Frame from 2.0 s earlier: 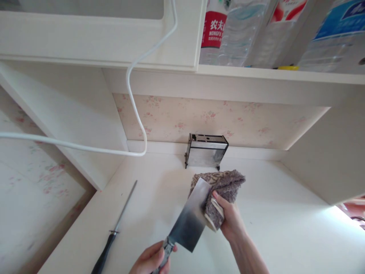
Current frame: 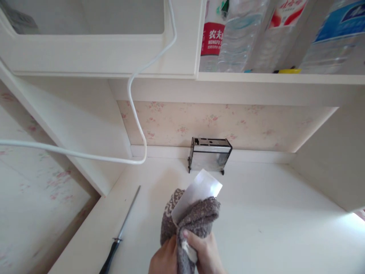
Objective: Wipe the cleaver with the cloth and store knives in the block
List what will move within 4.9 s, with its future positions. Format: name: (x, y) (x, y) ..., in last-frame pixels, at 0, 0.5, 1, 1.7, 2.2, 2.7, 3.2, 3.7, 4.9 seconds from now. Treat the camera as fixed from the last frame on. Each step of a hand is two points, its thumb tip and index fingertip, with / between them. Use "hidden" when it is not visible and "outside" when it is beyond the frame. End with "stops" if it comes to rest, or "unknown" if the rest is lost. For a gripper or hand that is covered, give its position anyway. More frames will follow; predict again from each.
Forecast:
steel cleaver: (193, 196) hidden hidden (196, 217) (196, 203) (196, 192) (189, 223) (182, 198) (190, 196)
gray-brown patterned cloth: (193, 219) (218, 194) (203, 217) (218, 213) (220, 205) (197, 213) (239, 179) (192, 218) (200, 224)
right hand: (184, 233)/(185, 218) (216, 188)/(214, 189) (207, 225)/(199, 221) (211, 214)/(210, 211) (239, 208)/(232, 205) (193, 216)/(194, 207) (242, 177)/(237, 174) (192, 226)/(187, 218) (203, 228)/(199, 223)

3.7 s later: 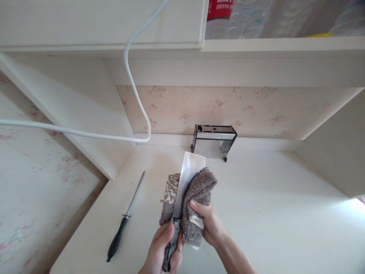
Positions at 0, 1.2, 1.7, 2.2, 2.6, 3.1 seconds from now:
steel cleaver: (184, 181) (193, 180) (199, 185) (194, 210) (187, 185) (190, 184)
gray-brown patterned cloth: (194, 199) (202, 204) (199, 203) (230, 174) (218, 186) (205, 201)
left hand: (171, 224)/(180, 243) (182, 231)/(187, 216) (184, 241)/(191, 234) (177, 247)/(180, 237) (168, 220)/(181, 227) (170, 217)/(183, 230)
right hand: (194, 206)/(189, 199) (205, 208)/(201, 204) (196, 196)/(197, 193) (231, 169)/(229, 168) (227, 187)/(216, 187) (197, 205)/(199, 197)

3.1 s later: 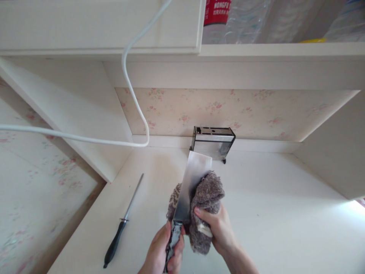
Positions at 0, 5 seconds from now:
steel cleaver: (188, 186) (229, 214)
gray-brown patterned cloth: (204, 204) (81, 235)
black-handled honing steel: (124, 220) (136, 184)
left hand: (167, 222)/(181, 235) (66, 254)/(69, 238)
right hand: (196, 209)/(197, 200) (123, 269)/(127, 262)

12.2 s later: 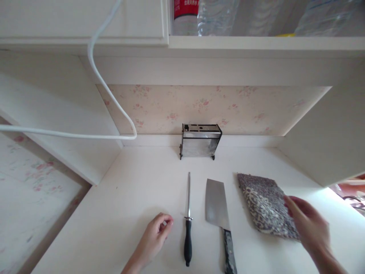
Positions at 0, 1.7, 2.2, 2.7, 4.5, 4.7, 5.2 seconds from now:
steel cleaver: (217, 206) (217, 206) (220, 201) (222, 195) (234, 131) (231, 129) (225, 128)
metal knife block: (200, 142) (200, 142) (200, 142) (200, 142) (200, 153) stops
left hand: (173, 221)/(173, 224) (177, 210)/(165, 221) (175, 208)/(164, 220) (182, 168)/(177, 163) (181, 164)/(180, 154) (175, 174)/(174, 166) (183, 241)/(199, 242)
right hand: (286, 198)/(287, 199) (204, 243)/(208, 253) unknown

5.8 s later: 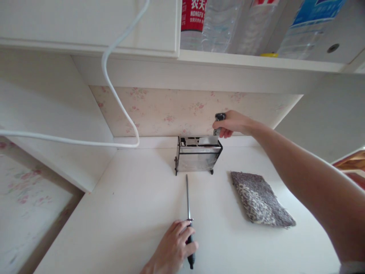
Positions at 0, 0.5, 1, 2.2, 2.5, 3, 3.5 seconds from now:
black-handled honing steel: (189, 219) (192, 217) (186, 169) (200, 136) (202, 131) (201, 133) (201, 134)
left hand: (193, 245)/(194, 247) (193, 240)/(202, 236) (182, 161)/(178, 159) unknown
right hand: (213, 128)/(218, 131) (209, 142)/(211, 141) (230, 175)/(227, 173) (224, 194)/(221, 194) stops

